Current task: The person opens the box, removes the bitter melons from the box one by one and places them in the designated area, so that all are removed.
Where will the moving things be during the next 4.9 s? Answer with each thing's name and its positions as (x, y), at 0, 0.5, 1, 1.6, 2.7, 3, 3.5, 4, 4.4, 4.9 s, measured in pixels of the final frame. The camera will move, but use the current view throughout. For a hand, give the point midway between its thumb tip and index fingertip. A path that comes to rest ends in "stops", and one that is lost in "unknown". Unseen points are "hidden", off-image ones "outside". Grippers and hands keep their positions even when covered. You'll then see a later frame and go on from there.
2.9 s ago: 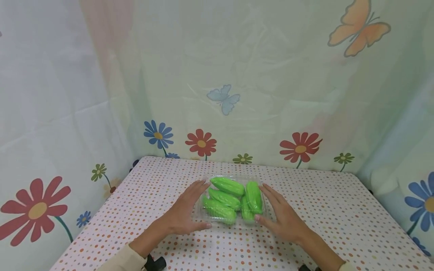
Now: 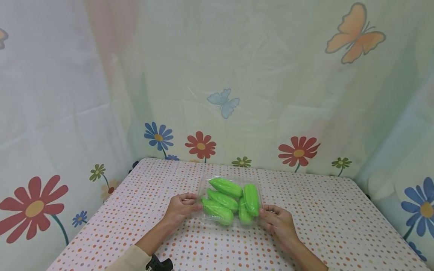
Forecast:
left hand: (210, 201) (209, 204) (206, 208) (207, 209) (199, 177) (198, 171) (208, 174) (217, 178) (217, 178) (215, 183)
right hand: (269, 207) (269, 209) (269, 211) (270, 215) (276, 198) (272, 194) (272, 180) (270, 162) (274, 154) (270, 163)

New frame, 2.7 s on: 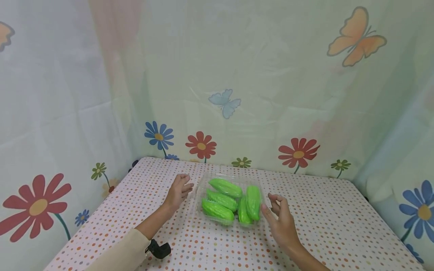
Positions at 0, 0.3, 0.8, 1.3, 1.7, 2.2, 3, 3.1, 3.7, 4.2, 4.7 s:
clear plastic clamshell box: (231, 201) (230, 200) (231, 200) (231, 197) (231, 195) (231, 200) (222, 208) (221, 208) stops
left hand: (199, 177) (198, 171) (208, 174) (217, 178) (216, 179) (215, 183) (204, 190) (202, 190) (198, 187) stops
right hand: (275, 199) (272, 195) (272, 180) (270, 163) (274, 155) (270, 164) (260, 176) (259, 177) (256, 184) (257, 184) (263, 180)

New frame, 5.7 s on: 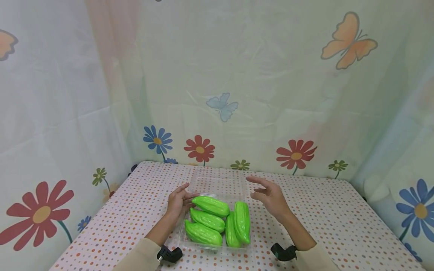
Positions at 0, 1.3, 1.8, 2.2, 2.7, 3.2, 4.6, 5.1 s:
green bitter melon: (242, 221) (242, 221) (239, 227) (239, 227) (238, 226) (234, 219) (232, 212) (230, 211)
right hand: (258, 186) (246, 215) (247, 227) (246, 228) (244, 228) (240, 221) (235, 212) (234, 211)

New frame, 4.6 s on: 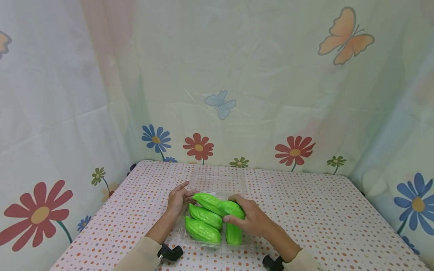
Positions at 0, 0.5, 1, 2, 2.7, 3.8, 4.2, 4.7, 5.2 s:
green bitter melon: (232, 209) (229, 209) (226, 204) (243, 184) (253, 184) (255, 195) stops
right hand: (235, 210) (233, 208) (231, 199) (250, 177) (263, 176) (264, 189) stops

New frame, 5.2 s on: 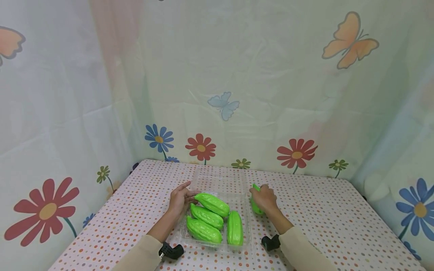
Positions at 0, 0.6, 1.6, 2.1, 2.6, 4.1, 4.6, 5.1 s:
right hand: (267, 189) (267, 183) (250, 179) (237, 186) (224, 195) (218, 202) stops

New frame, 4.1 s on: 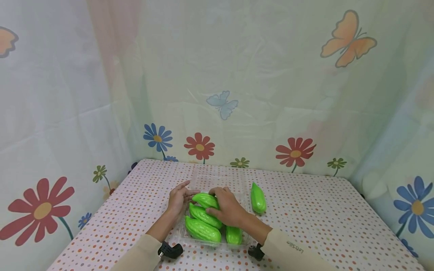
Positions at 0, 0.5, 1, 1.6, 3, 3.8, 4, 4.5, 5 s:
green bitter melon: (207, 202) (207, 202) (208, 201) (209, 200) (224, 189) (246, 179) (250, 180) (256, 180) (267, 178)
right hand: (217, 201) (215, 201) (215, 199) (216, 199) (231, 188) (253, 177) (258, 177) (265, 177) (277, 175)

